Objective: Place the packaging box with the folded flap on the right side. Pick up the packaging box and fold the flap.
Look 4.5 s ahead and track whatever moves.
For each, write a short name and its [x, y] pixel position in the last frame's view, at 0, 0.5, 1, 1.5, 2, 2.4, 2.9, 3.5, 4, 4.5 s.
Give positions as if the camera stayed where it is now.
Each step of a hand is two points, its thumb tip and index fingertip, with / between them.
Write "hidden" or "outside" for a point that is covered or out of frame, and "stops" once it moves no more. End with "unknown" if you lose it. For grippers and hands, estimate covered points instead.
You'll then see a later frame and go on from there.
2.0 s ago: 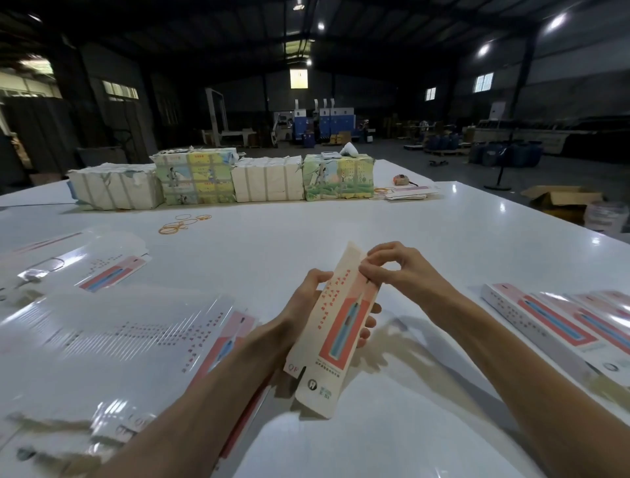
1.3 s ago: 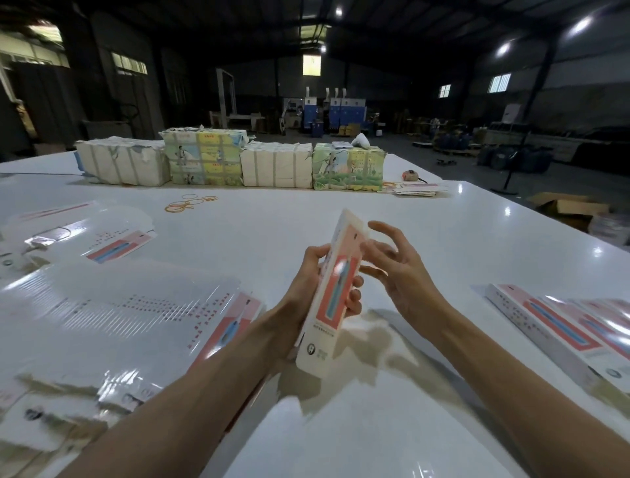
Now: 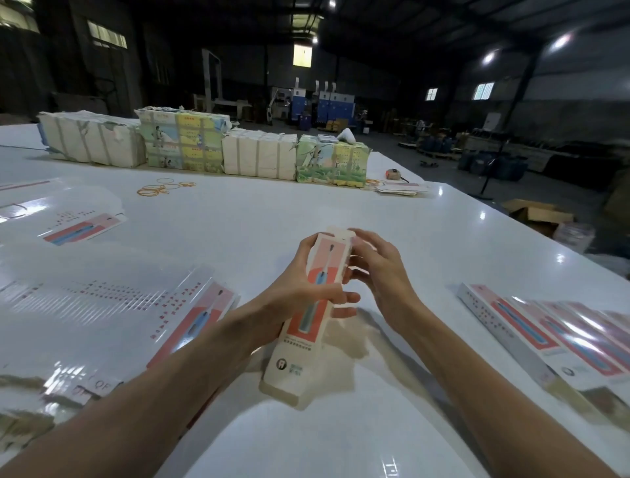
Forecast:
white and pink toothbrush box: [310, 313] [308, 315] [310, 317] [308, 309] [318, 303] [340, 281] [503, 330] [511, 331] stops
white and pink toothbrush box: [189, 331] [189, 331] [189, 331] [189, 331] [189, 331] [189, 331] [189, 331] [189, 331] [178, 346] [245, 303]
left hand: [353, 291]/[334, 237] [351, 298]/[333, 241] [354, 310]/[338, 234] [347, 295]/[326, 232] [341, 278]/[312, 229] [325, 245]/[313, 227] [335, 290]/[353, 289] [325, 272]/[337, 283] [223, 332]/[185, 289] [279, 254]/[278, 260]
right hand: [356, 234]/[344, 232] [356, 233]/[335, 240] [353, 243]/[346, 244] [339, 243]/[336, 232] [331, 252]/[336, 231] [322, 280]/[334, 254] [480, 319]/[485, 298] [354, 260]/[357, 268] [350, 273]/[344, 279] [349, 266]/[341, 269]

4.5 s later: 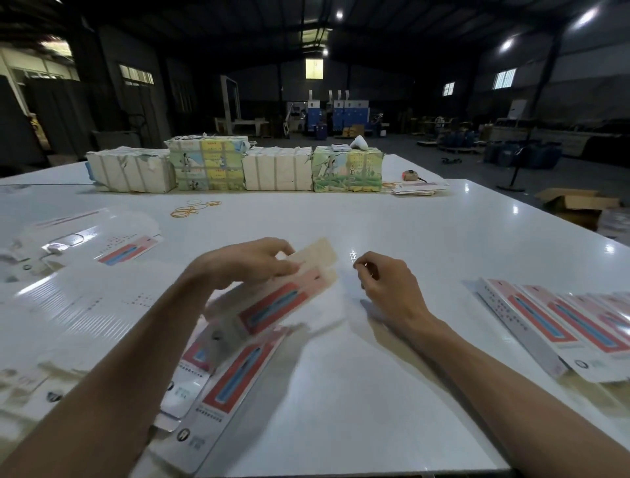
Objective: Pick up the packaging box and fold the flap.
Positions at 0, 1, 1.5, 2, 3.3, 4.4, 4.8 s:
white and pink toothbrush box: [268, 306] [344, 299] [342, 303] [336, 301] [335, 318] [336, 320] [332, 316]
left hand: [296, 260]/[296, 265] [333, 249]/[356, 265] [340, 248]/[370, 280] [342, 249]/[363, 285] [372, 297]/[353, 246] [373, 302]/[347, 242] [365, 292]/[341, 238]
right hand: [364, 267]/[356, 271] [356, 258]/[354, 241] [365, 239]/[363, 248] [367, 238]/[361, 243] [372, 238]/[363, 234] [370, 246]/[357, 244] [356, 250]/[349, 242]

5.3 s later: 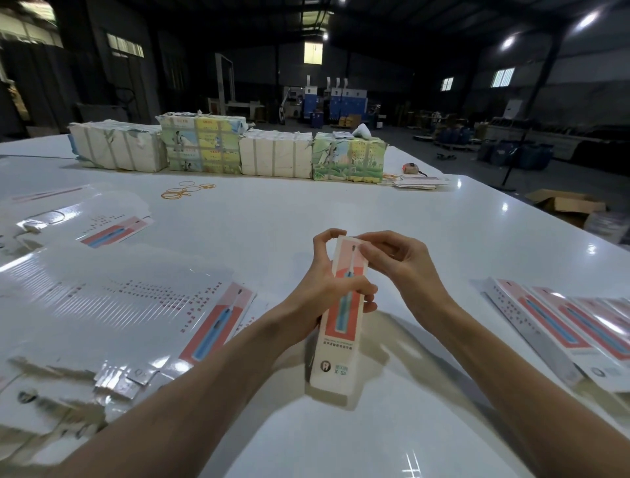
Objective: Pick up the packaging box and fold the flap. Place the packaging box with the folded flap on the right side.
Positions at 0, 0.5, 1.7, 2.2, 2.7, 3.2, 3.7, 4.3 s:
white and pink toothbrush box: [342, 311] [359, 284] [549, 332] stops
white and pink toothbrush box: [208, 333] [208, 333] [208, 333] [209, 345] [203, 338] [242, 285] [341, 308] [333, 309]
left hand: [375, 287]/[347, 234] [347, 237]/[345, 232] [332, 255]/[341, 259] [252, 336]/[216, 298] [242, 316]/[188, 266] [267, 255]/[260, 239] [364, 270]/[357, 252] [333, 241]/[364, 279]
right hand: [366, 245]/[359, 242] [336, 280]/[347, 257] [362, 253]/[365, 262] [364, 265]/[358, 271] [363, 263]/[358, 271] [363, 258]/[357, 265] [357, 246]/[354, 228] [359, 241]/[358, 247]

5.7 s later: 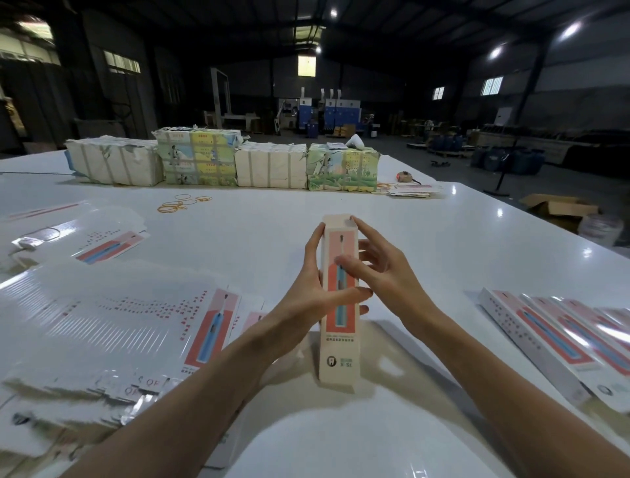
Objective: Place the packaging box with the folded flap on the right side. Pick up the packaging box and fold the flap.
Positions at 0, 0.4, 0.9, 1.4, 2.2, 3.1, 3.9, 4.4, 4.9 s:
white and pink toothbrush box: [341, 301] [326, 321] [327, 327] [326, 327] [321, 322] [395, 276] [547, 338] stops
white and pink toothbrush box: [207, 338] [207, 338] [207, 338] [207, 338] [207, 338] [207, 338] [207, 338] [213, 353] [270, 291]
left hand: [371, 288]/[330, 222] [356, 292]/[326, 245] [372, 306]/[347, 249] [371, 306]/[346, 245] [358, 296]/[335, 241] [339, 255]/[330, 245] [312, 282]/[321, 282] [237, 337]/[198, 301] [289, 265]/[284, 253]
right hand: [343, 253]/[351, 214] [332, 265]/[336, 254] [366, 247]/[355, 243] [361, 242]/[352, 245] [350, 249]/[345, 248] [386, 286]/[391, 261] [420, 267]/[425, 266] [368, 285]/[367, 295] [362, 268]/[354, 269]

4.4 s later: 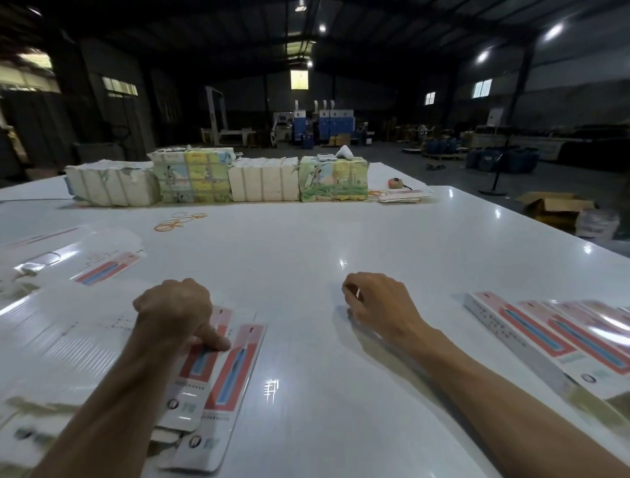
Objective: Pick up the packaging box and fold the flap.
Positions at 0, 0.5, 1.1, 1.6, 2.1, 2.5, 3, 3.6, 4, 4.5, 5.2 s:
white and pink toothbrush box: [199, 362] [249, 301] [323, 326] [322, 324] [319, 315] [312, 305] [327, 306] [316, 321] [319, 327] stops
left hand: [229, 347]/[192, 315] [276, 276]/[271, 264] [345, 296]/[343, 292] [323, 260]/[358, 299] [332, 256]/[348, 299] [301, 250]/[336, 273] [351, 274]/[314, 227] [354, 302]/[322, 247] [360, 311]/[339, 256] [358, 314]/[339, 255] [359, 318]/[332, 246]
right hand: [354, 291]/[354, 301] [346, 275]/[340, 276] [338, 270]/[337, 264] [350, 253]/[348, 261] [352, 246]/[346, 256] [332, 259]/[337, 241] [336, 253]/[342, 223] [340, 251]/[336, 247] [357, 252]/[347, 246] [356, 245]/[347, 250] [354, 253]/[344, 254]

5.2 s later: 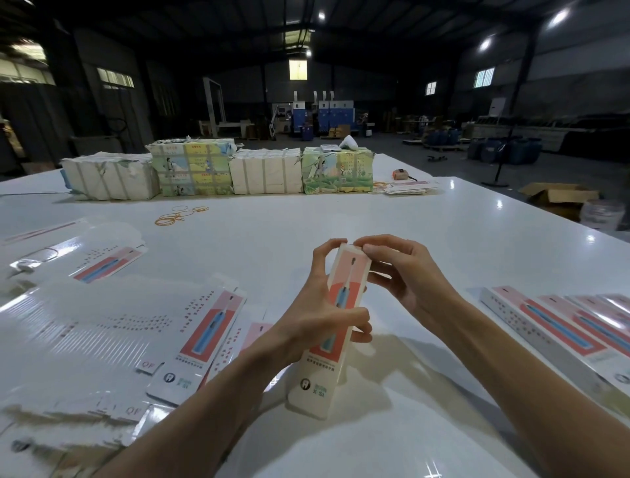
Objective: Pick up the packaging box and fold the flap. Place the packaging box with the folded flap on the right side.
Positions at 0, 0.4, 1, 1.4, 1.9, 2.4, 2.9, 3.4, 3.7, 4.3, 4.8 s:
white and pink toothbrush box: [332, 327] [328, 325] [345, 295] [464, 306] [531, 324] [549, 332] stops
white and pink toothbrush box: [203, 335] [203, 335] [203, 335] [203, 335] [203, 335] [203, 335] [203, 334] [325, 295] [336, 321] [334, 332] [335, 317]
left hand: [374, 316]/[344, 240] [366, 311]/[339, 243] [328, 249]/[328, 249] [347, 293]/[363, 281] [350, 305]/[374, 304] [255, 302]/[228, 283] [234, 325]/[192, 276] [343, 261]/[342, 263] [341, 259]/[361, 285] [335, 263]/[365, 302] [352, 261]/[360, 299]
right hand: [368, 247]/[356, 248] [359, 255]/[349, 247] [319, 297]/[330, 269] [454, 312]/[451, 288] [510, 321]/[513, 294] [366, 287]/[364, 295] [364, 284]/[359, 292] [376, 254]/[369, 244] [357, 260]/[352, 243] [358, 255]/[353, 265] [364, 248]/[354, 261]

